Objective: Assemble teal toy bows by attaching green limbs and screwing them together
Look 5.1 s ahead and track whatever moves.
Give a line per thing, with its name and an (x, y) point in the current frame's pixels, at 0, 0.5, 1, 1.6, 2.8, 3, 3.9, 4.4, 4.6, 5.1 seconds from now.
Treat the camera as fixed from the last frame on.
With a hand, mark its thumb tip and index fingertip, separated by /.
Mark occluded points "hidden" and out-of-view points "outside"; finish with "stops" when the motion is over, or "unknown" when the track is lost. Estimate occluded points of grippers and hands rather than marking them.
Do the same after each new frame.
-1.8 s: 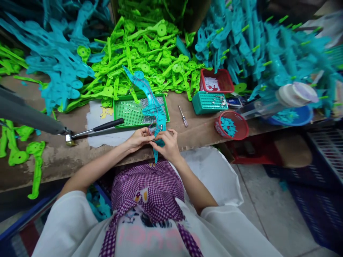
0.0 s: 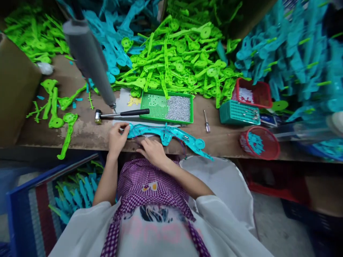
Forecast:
teal toy bow body: (166, 133) (170, 134) (180, 132) (184, 131) (179, 133) stops
thin red wire: hidden (172, 127) (193, 121) (204, 125) (220, 136) hidden hidden (217, 140) (223, 139) (226, 136)
left hand: (128, 126)/(128, 126) (134, 131)/(134, 131) (151, 135)/(144, 118) (158, 133)/(159, 128) (146, 121)/(139, 119) (151, 121)/(144, 118) (150, 153)/(157, 151) (137, 121)/(134, 120) (139, 114)/(134, 113) (142, 119)/(135, 118)
right hand: (139, 149)/(142, 148) (178, 120)/(178, 127) (203, 117)/(198, 126) (243, 120)/(233, 127) (242, 147)/(243, 155) (200, 179)/(192, 176) (148, 121)/(148, 124) (233, 139)/(230, 144) (246, 138)/(242, 142) (177, 136)/(176, 126)

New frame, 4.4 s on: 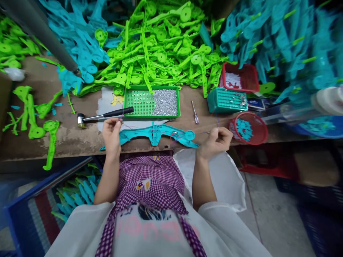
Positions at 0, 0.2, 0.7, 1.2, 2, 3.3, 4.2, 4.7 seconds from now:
thin red wire: (201, 132) (207, 130) (207, 128) (207, 127) (211, 129) (204, 126) stops
left hand: (120, 122)/(116, 122) (121, 114)/(117, 113) (122, 120)/(116, 119) (152, 143)/(150, 142) (142, 144)/(139, 137) (154, 136)/(156, 130) (157, 140)/(155, 131) (146, 138)/(147, 131)
right hand: (217, 129)/(215, 134) (229, 126)/(226, 131) (162, 133)/(160, 122) (145, 154)/(144, 126) (251, 129)/(241, 125) (164, 137)/(164, 139) (163, 138)/(163, 141) (156, 137)/(157, 138)

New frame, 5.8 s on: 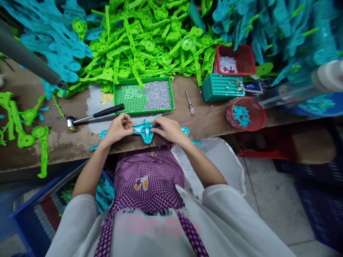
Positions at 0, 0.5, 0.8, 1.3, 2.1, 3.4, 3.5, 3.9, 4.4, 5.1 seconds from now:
teal toy bow body: (146, 131) (147, 132) (146, 133) (146, 133) (143, 131) (143, 131) (144, 130) (139, 130) (133, 127) (147, 128)
thin red wire: (201, 116) (200, 116) (200, 117) (202, 116) (202, 115) (129, 124) (120, 123) (114, 121) hidden hidden
left hand: (134, 130)/(128, 123) (130, 132)/(123, 128) (129, 134)/(121, 129) (130, 134)/(125, 130) (126, 128)/(124, 126) (95, 117)/(87, 122) (79, 121)/(72, 129) (81, 118)/(69, 118) (72, 132)/(69, 125) (85, 132)/(89, 129)
right hand: (152, 129)/(153, 127) (154, 131)/(155, 131) (151, 131)/(149, 132) (156, 138)/(150, 137) (155, 139)/(148, 134) (153, 141)/(146, 126) (156, 139)/(149, 126) (166, 130)/(166, 130) (175, 97)/(170, 95) (164, 131)/(163, 125)

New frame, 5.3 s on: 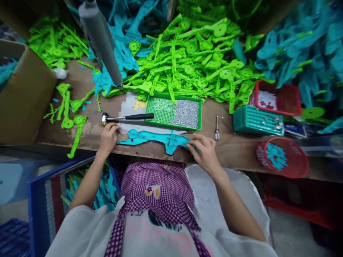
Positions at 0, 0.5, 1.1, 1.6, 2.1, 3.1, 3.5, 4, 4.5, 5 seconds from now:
teal toy bow body: (171, 141) (171, 139) (178, 140) (176, 143) (164, 139) (166, 143) stops
green plastic bow limb: (78, 134) (78, 134) (78, 134) (78, 134) (78, 134) (77, 134) (106, 151) (155, 149) (149, 132) (135, 129)
left hand: (116, 130)/(121, 129) (138, 142)/(140, 137) (152, 143)/(156, 138) (152, 145)/(154, 138) (148, 146)/(148, 138) (78, 144)/(72, 140) (92, 164)/(96, 159) (126, 129)/(127, 126) (126, 130)/(126, 128) (128, 159)/(128, 153)
right hand: (187, 144)/(186, 143) (203, 140)/(204, 136) (205, 148)/(201, 140) (176, 155)/(175, 147) (174, 155)/(176, 145) (131, 111)/(129, 108) (133, 153)/(128, 141) (165, 153)/(166, 152) (159, 139)/(159, 137) (143, 132)/(142, 130)

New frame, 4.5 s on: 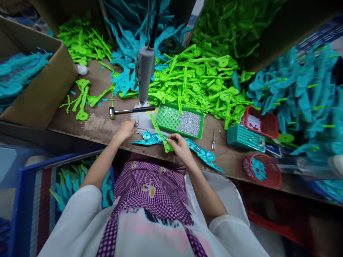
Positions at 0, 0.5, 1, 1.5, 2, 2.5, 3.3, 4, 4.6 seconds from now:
teal toy bow body: (186, 145) (186, 145) (178, 143) (183, 147) (186, 147) (191, 146) stops
green plastic bow limb: (161, 134) (147, 130) (142, 125) (142, 124) (150, 124) stops
green plastic bow limb: (180, 99) (180, 99) (180, 99) (180, 99) (180, 99) (183, 107) (229, 135) (229, 175) (219, 154)
left hand: (135, 130)/(136, 128) (138, 155)/(139, 150) (141, 145)/(141, 146) (140, 146)/(138, 139) (157, 147)/(159, 143) (174, 115)/(169, 113) (203, 135)/(195, 127) (210, 155)/(209, 151) (209, 145)/(209, 146)
right hand: (169, 141)/(168, 139) (154, 134)/(152, 132) (145, 130)/(144, 131) (144, 133)/(143, 130) (184, 112)/(188, 109) (187, 110)/(187, 112) (239, 138)/(228, 138) (235, 167)/(230, 166) (223, 146)/(221, 148)

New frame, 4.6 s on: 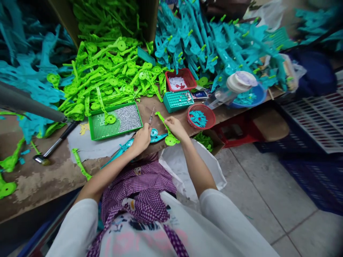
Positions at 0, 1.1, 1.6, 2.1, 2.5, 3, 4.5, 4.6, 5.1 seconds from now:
teal toy bow body: (126, 148) (127, 146) (124, 151) (104, 159) (102, 161) (113, 156) (122, 152) stops
green plastic bow limb: (81, 166) (81, 166) (81, 166) (81, 166) (81, 166) (81, 166) (73, 157) (71, 155) (73, 159)
green plastic bow limb: (167, 129) (154, 130) stops
left hand: (151, 130)/(151, 131) (158, 151)/(161, 153) (99, 154)/(100, 152) (99, 164)/(97, 161) (20, 178)/(21, 179) (76, 152)/(80, 154) (88, 159)/(92, 160) (90, 163)/(94, 163) (85, 172)/(87, 169)
right hand: (164, 122)/(164, 123) (150, 111)/(149, 111) (139, 107)/(140, 109) (118, 154)/(116, 149) (90, 142)/(87, 140) (122, 150)/(120, 150) (102, 166)/(97, 153) (84, 173)/(81, 158) (90, 168)/(88, 168)

